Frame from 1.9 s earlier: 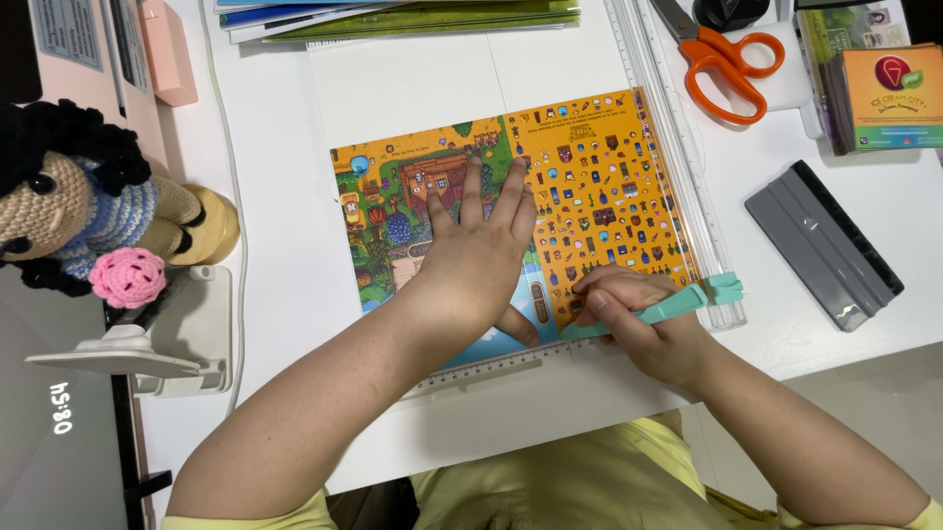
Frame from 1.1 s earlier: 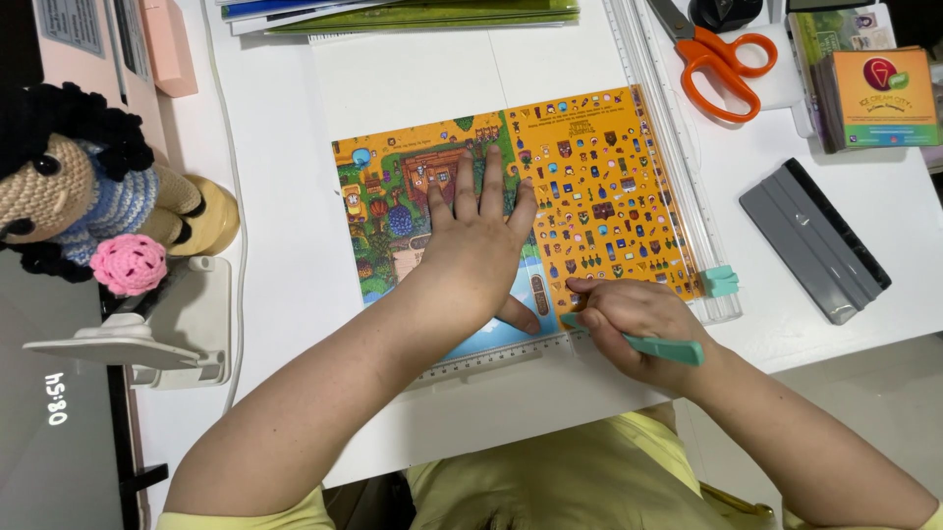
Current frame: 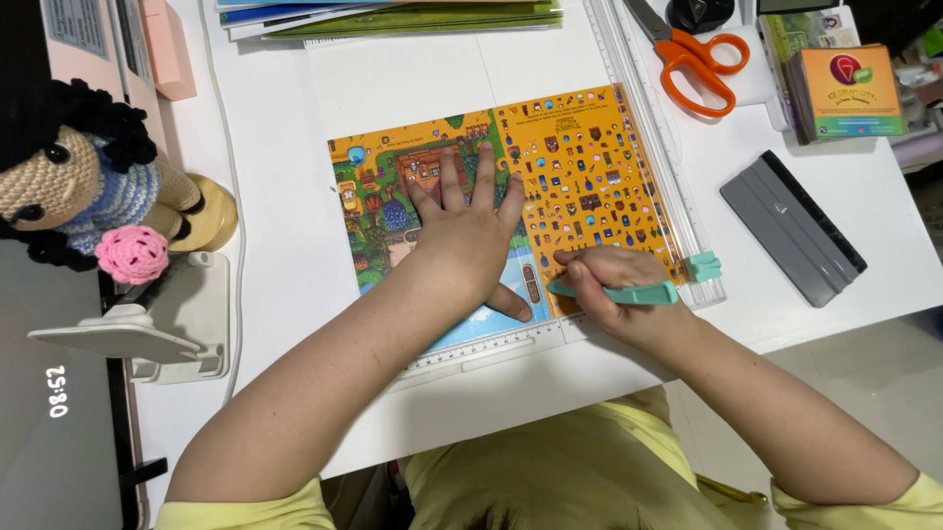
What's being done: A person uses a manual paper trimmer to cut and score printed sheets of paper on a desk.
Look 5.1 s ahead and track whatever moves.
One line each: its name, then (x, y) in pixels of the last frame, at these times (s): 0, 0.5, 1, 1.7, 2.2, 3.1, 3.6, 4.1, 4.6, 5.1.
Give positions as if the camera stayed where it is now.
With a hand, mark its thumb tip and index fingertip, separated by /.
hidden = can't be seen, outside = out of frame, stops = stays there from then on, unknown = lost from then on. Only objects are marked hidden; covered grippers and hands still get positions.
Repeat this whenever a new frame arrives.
teal plastic scoring tool: (614, 294) (601, 246) (581, 195) (542, 116) (530, 112) (614, 311) (606, 310) stops
left hand: (525, 326)/(513, 186) (525, 324)/(510, 185) (529, 324)/(501, 176) (525, 327)/(500, 169) stops
right hand: (569, 261)/(576, 300) (560, 208)/(565, 251) (541, 164)/(551, 202) (512, 88)/(540, 124) (501, 84)/(519, 112) (564, 308)/(557, 312) (552, 301)/(548, 316) stops

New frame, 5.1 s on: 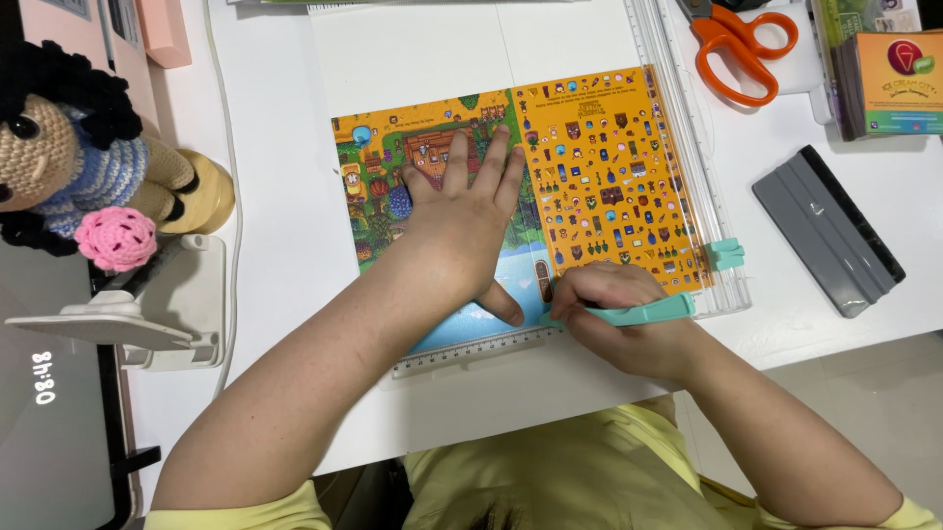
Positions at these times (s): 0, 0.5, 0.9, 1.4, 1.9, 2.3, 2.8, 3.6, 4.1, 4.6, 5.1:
teal plastic scoring tool: (619, 315) (619, 315) (615, 322) (602, 353) (583, 287) (566, 218) (549, 177) (518, 88) (607, 284) (622, 338) (613, 342)
left hand: (517, 328)/(516, 158) (516, 328)/(515, 159) (515, 329)/(512, 154) (514, 329)/(496, 149) (518, 328)/(494, 149) (519, 328)/(485, 149) (482, 318)/(483, 150) (510, 330)/(493, 151) (517, 331)/(489, 154) (512, 330)/(488, 155) (460, 301)/(493, 148)
right hand: (564, 306)/(555, 315) (562, 308)/(556, 317) (560, 312)/(553, 321) (555, 328)/(552, 337) (534, 265)/(533, 274) (523, 201)/(522, 201) (512, 166)/(506, 169) (487, 90)/(484, 99) (565, 279)/(528, 248) (573, 329)/(554, 316) (567, 324)/(552, 321)

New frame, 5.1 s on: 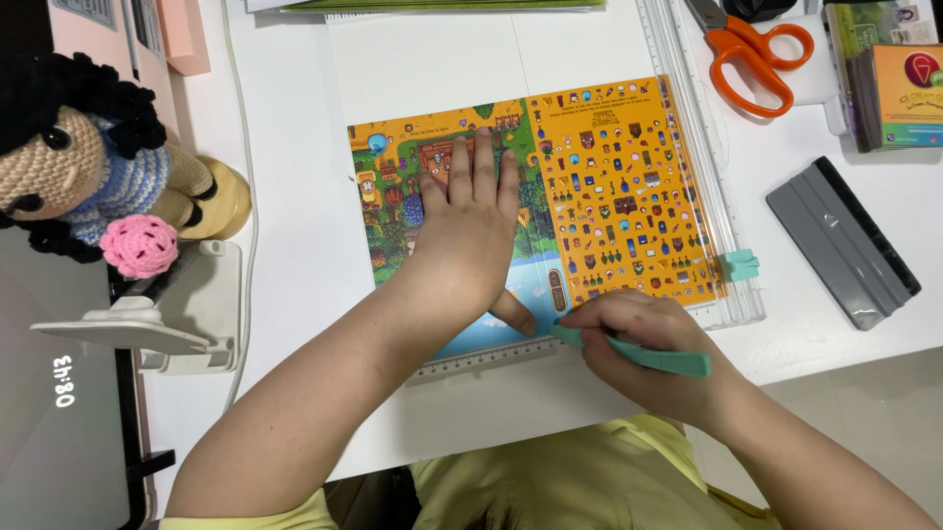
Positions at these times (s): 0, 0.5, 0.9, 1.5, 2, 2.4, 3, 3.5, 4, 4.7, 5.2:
teal plastic scoring tool: (631, 352) (601, 355) (581, 265) (538, 146) (549, 99) (572, 94) (583, 111) (593, 107) (516, 31) hidden hidden
colorful printed cover sheet: (533, 215) (533, 217) (532, 220) (528, 217) (531, 220) (530, 217) (541, 208) (535, 222) (535, 221) outside (500, 17)
left hand: (475, 308)/(510, 156) (472, 308)/(507, 158) (501, 324)/(508, 161) (485, 320)/(506, 160) (521, 337)/(506, 161) (523, 329)/(515, 192) (526, 332)/(533, 213) (528, 339)/(533, 221) (527, 329)/(527, 214) (573, 288)/(463, 77) (470, 193)/(441, 114)
right hand: (583, 333)/(568, 329) (561, 331)/(557, 312) (545, 236)/(539, 231) (508, 131)/(513, 122) (513, 80)/(502, 69) (540, 70)/(520, 73) (544, 96)/(541, 85) (606, 118)/(588, 88) (550, 50)/(552, 27) outside (739, 67)/outside

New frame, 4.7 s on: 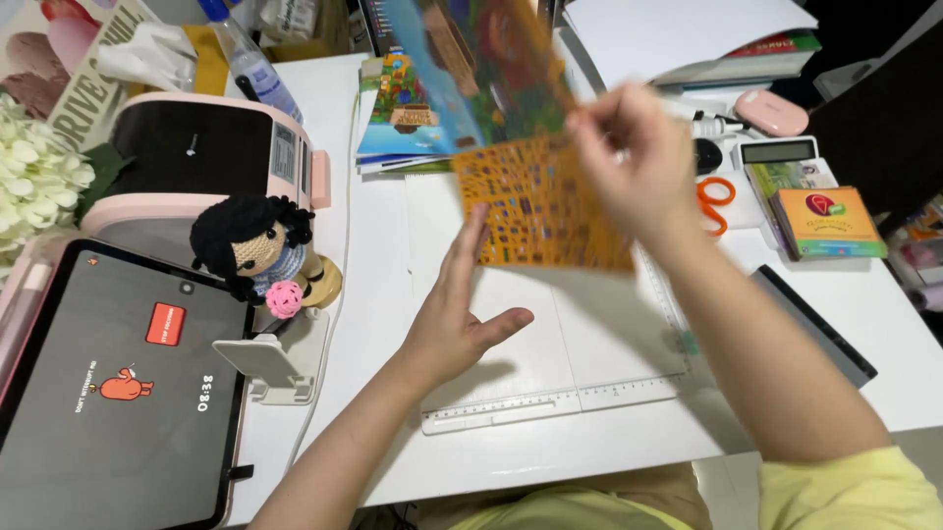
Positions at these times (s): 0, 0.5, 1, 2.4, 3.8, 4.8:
colorful printed cover sheet: (516, 140) (498, 179) (528, 169) (553, 251) (553, 266) (515, 246)
left hand: (536, 315)/(478, 206) (481, 268)/(467, 226) (483, 267)/(449, 213) (474, 269)/(473, 243) (463, 278)/(470, 246) unknown
right hand: (571, 119)/(580, 121) (629, 201)/(665, 126) (626, 228)/(637, 180) (624, 250)/(614, 224) (637, 253)/(618, 227) (527, 278)/(510, 267)

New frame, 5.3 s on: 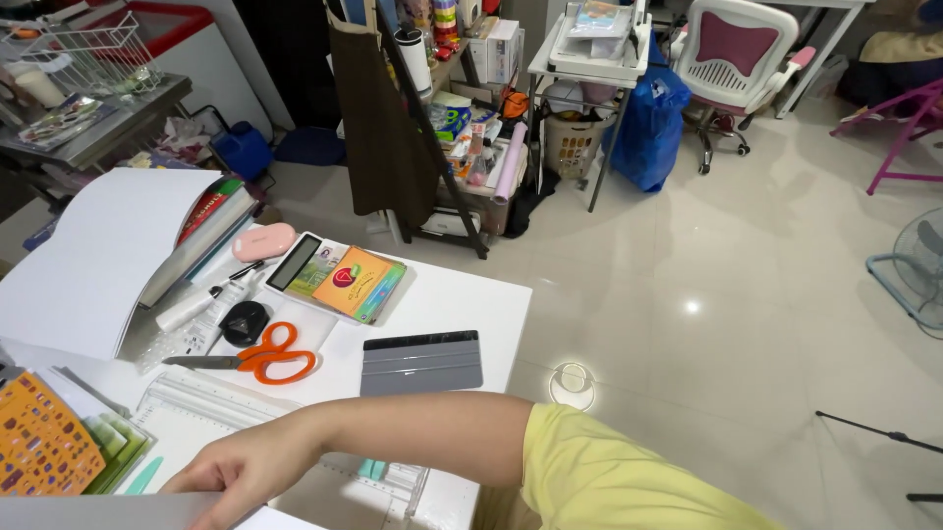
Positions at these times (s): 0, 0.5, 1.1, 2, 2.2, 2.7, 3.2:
colorful printed cover sheet: (155, 515) outside outside outside outside outside outside
right hand: outside outside (202, 527)/(156, 525) outside outside outside outside

